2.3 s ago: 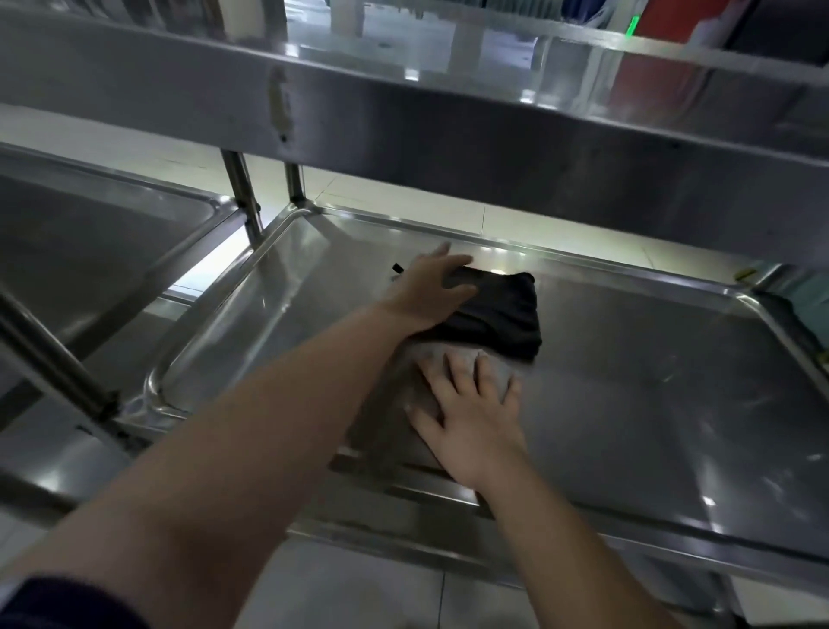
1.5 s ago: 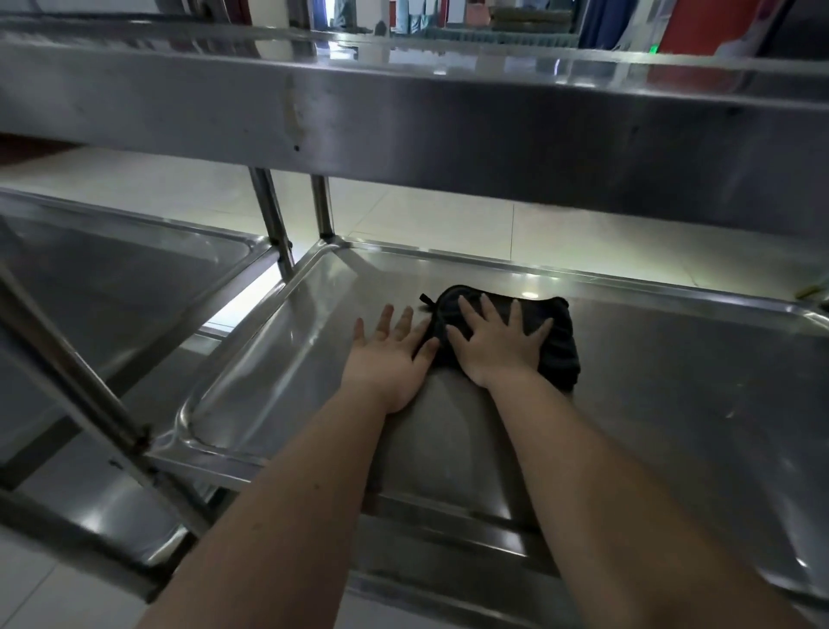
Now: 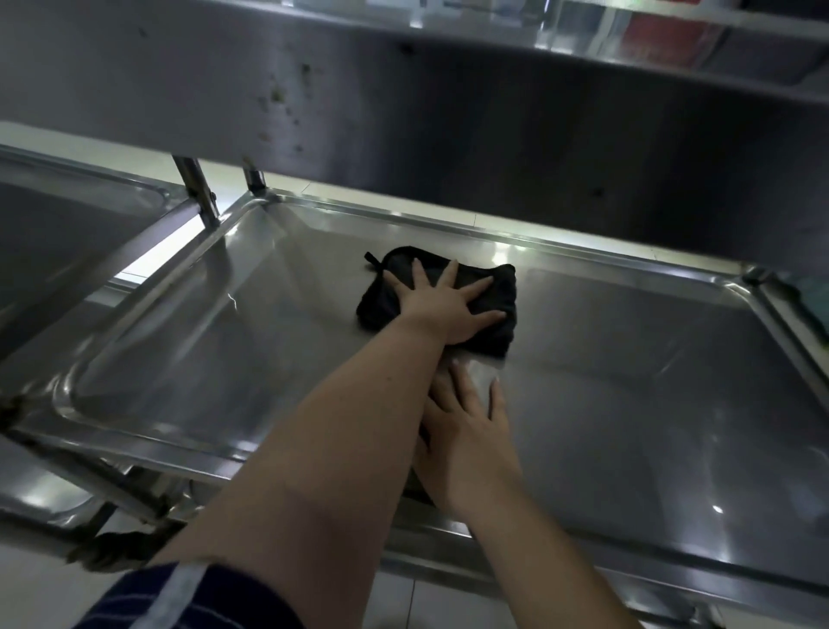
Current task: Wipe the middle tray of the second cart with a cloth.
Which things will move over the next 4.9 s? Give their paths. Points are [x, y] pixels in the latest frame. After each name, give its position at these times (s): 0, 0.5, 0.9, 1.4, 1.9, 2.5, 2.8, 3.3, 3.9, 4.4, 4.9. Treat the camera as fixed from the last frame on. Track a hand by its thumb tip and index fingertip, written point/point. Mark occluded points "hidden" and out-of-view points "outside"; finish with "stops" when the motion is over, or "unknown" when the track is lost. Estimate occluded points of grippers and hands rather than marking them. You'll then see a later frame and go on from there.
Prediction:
dark folded cloth: [440, 301] [381, 289] [396, 295] [308, 313] [281, 411] [431, 389] [438, 367] [443, 292] [463, 365] [488, 361] [550, 428]
left hand: [505, 314]/[490, 276] [439, 297]/[426, 262] [453, 306]/[440, 269] [371, 321]/[359, 281] [359, 426]/[350, 358] [355, 299]/[354, 263] [352, 303]/[362, 276] [346, 303]/[341, 260] [355, 312]/[361, 283] [359, 317]/[356, 291] [442, 314]/[449, 303]
right hand: [403, 418]/[404, 356] [398, 417]/[402, 361] [396, 417]/[402, 361] [395, 419]/[403, 365] [427, 400]/[417, 357] [399, 366]/[410, 324] [368, 352]/[392, 307] [387, 287]/[398, 259] [400, 355]/[406, 312] [426, 359]/[436, 316] [484, 424]/[488, 361]

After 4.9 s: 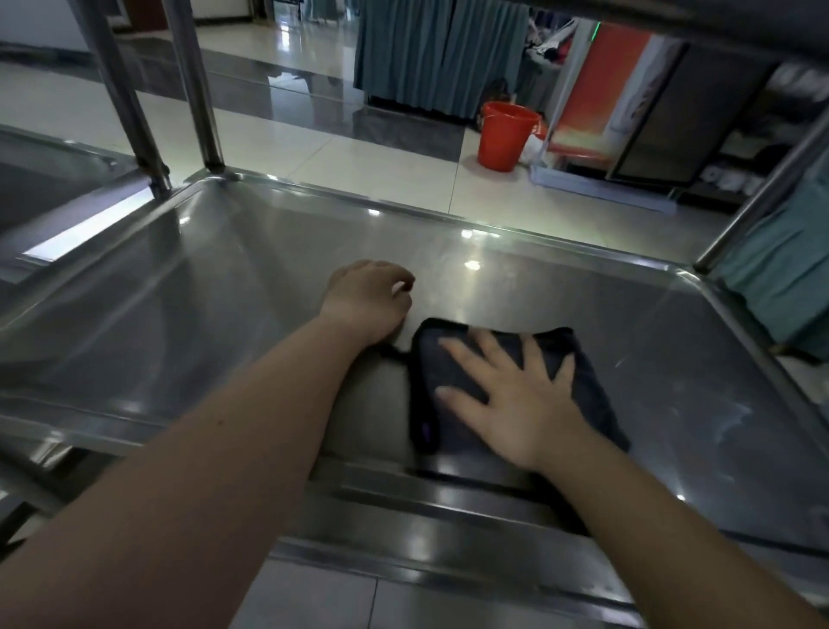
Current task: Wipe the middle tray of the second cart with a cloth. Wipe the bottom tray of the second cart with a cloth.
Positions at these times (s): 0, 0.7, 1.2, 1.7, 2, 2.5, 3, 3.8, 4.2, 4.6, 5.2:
dark folded cloth: [510, 392] [555, 399] [617, 409] [607, 315] [669, 414] [651, 458] [639, 450] outside outside outside [570, 560]
left hand: [405, 288]/[412, 279] [409, 291]/[407, 285] [497, 312]/[495, 304] [497, 314]/[495, 306] [498, 315]/[496, 308] [568, 430]/[574, 414] [617, 502]/[624, 464] [732, 614]/[752, 582] outside [520, 583]/[527, 585] [533, 607]/[524, 566]
right hand: [443, 388]/[449, 329] [495, 401]/[487, 342] [552, 404]/[547, 347] [556, 303]/[565, 277] [602, 405]/[601, 357] [577, 448]/[579, 380] [703, 513]/[666, 462] outside outside outside/[606, 611] [605, 616]/[597, 584]

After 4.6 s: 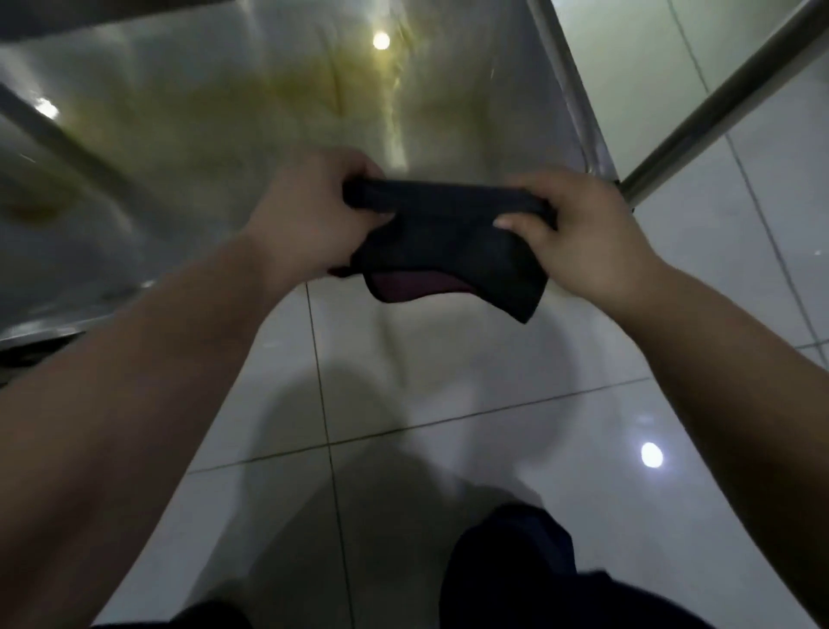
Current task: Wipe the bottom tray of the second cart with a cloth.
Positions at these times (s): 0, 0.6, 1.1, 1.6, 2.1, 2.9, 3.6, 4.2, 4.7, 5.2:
dark folded cloth: [448, 240] [465, 174] [469, 177] [445, 76] [466, 146] [432, 68] [509, 105] [400, 192] [333, 208] [306, 92]
left hand: [381, 206]/[387, 204] [429, 238]/[418, 207] [365, 155]/[351, 121] [362, 156]/[334, 115] [357, 155]/[330, 115] [356, 160]/[336, 119] [357, 159]/[338, 121] [259, 159]/[249, 131] [378, 189]/[347, 145] [355, 82]/[332, 52]
right hand: [501, 208]/[493, 192] [515, 214]/[507, 190] [412, 185]/[426, 128] [391, 86]/[402, 43] [414, 160]/[422, 113] [380, 81]/[392, 39] [468, 113]/[485, 74] [353, 211]/[362, 157] [388, 149]/[388, 117] [388, 152]/[387, 116]

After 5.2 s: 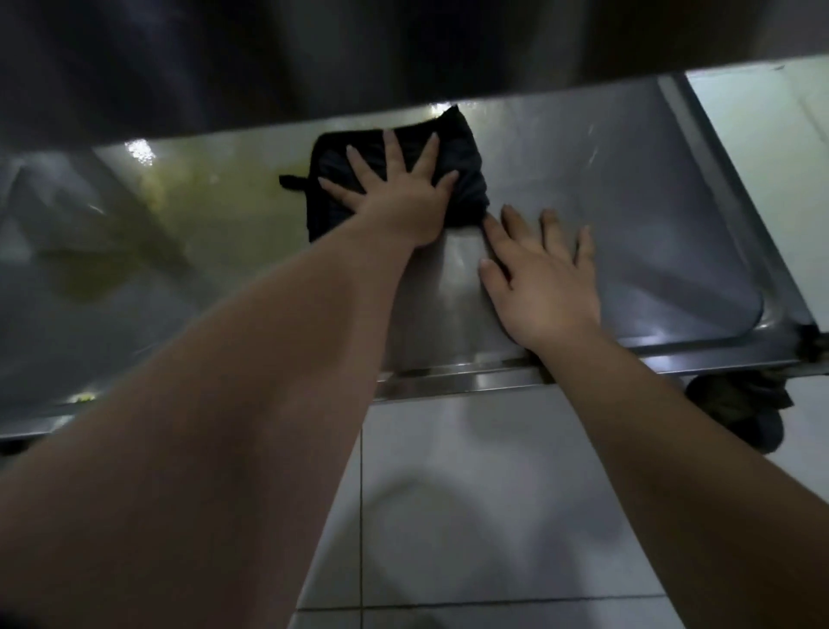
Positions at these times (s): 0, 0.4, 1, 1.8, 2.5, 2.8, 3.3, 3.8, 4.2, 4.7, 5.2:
dark folded cloth: [395, 176] [383, 258] [382, 184] [320, 302] [225, 325] [215, 218] [201, 257] [240, 245] [280, 192] [141, 346] [59, 356]
left hand: [454, 170]/[430, 136] [445, 258]/[423, 209] [441, 182]/[422, 144] [370, 309]/[354, 249] [302, 331]/[268, 274] [281, 214]/[254, 174] [270, 271]/[257, 219] [303, 250]/[290, 201] [341, 201]/[323, 158] [213, 368]/[201, 306] [121, 370]/[101, 307]
right hand: [487, 254]/[488, 212] [491, 258]/[489, 213] [488, 258]/[489, 211] [426, 247]/[418, 199] [329, 275]/[313, 225] [319, 274]/[316, 231] [322, 274]/[318, 233] [331, 274]/[350, 229] [331, 275]/[353, 229] [322, 283]/[340, 237] [169, 292]/[177, 251]

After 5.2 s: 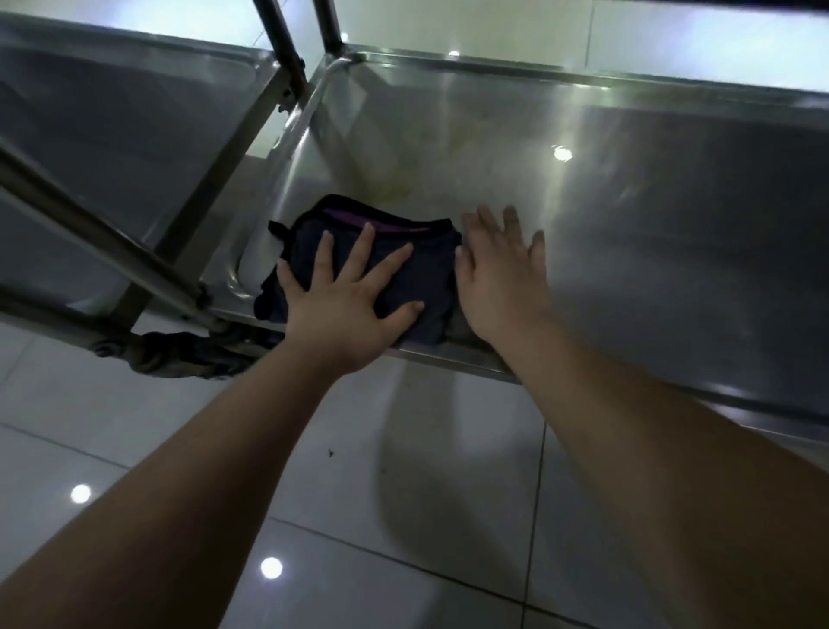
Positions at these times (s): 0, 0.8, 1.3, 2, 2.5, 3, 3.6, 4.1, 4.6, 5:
dark folded cloth: [364, 272] [398, 178] [327, 256] [347, 171] [308, 255] [348, 183] [322, 256] [307, 248] [413, 315] outside
left hand: [418, 302]/[401, 241] [451, 199]/[440, 153] [388, 278]/[379, 218] [400, 192]/[390, 144] [363, 288]/[354, 228] [422, 187]/[396, 140] [394, 263]/[376, 212] [289, 266]/[296, 242] [345, 306]/[342, 281] [780, 373]/[735, 317]
right hand: [465, 245]/[470, 211] [469, 257]/[475, 218] [464, 258]/[472, 220] [412, 276]/[419, 227] [417, 277]/[422, 230] [415, 278]/[420, 228] [420, 278]/[426, 236] [356, 282]/[361, 277] [479, 279]/[481, 294] outside

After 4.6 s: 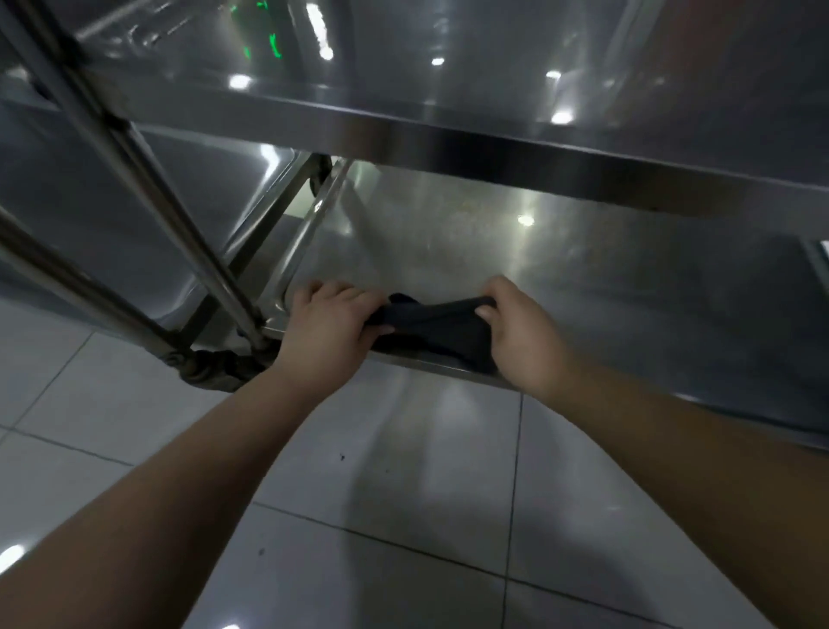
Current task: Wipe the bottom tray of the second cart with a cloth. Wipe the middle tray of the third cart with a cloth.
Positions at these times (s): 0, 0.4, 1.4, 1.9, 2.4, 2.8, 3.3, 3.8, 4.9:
dark folded cloth: [434, 329] [691, 380] hidden hidden hidden hidden hidden hidden hidden
left hand: [385, 323]/[382, 306] [624, 331]/[612, 312] unknown
right hand: [480, 305]/[481, 314] [761, 377]/[753, 354] unknown

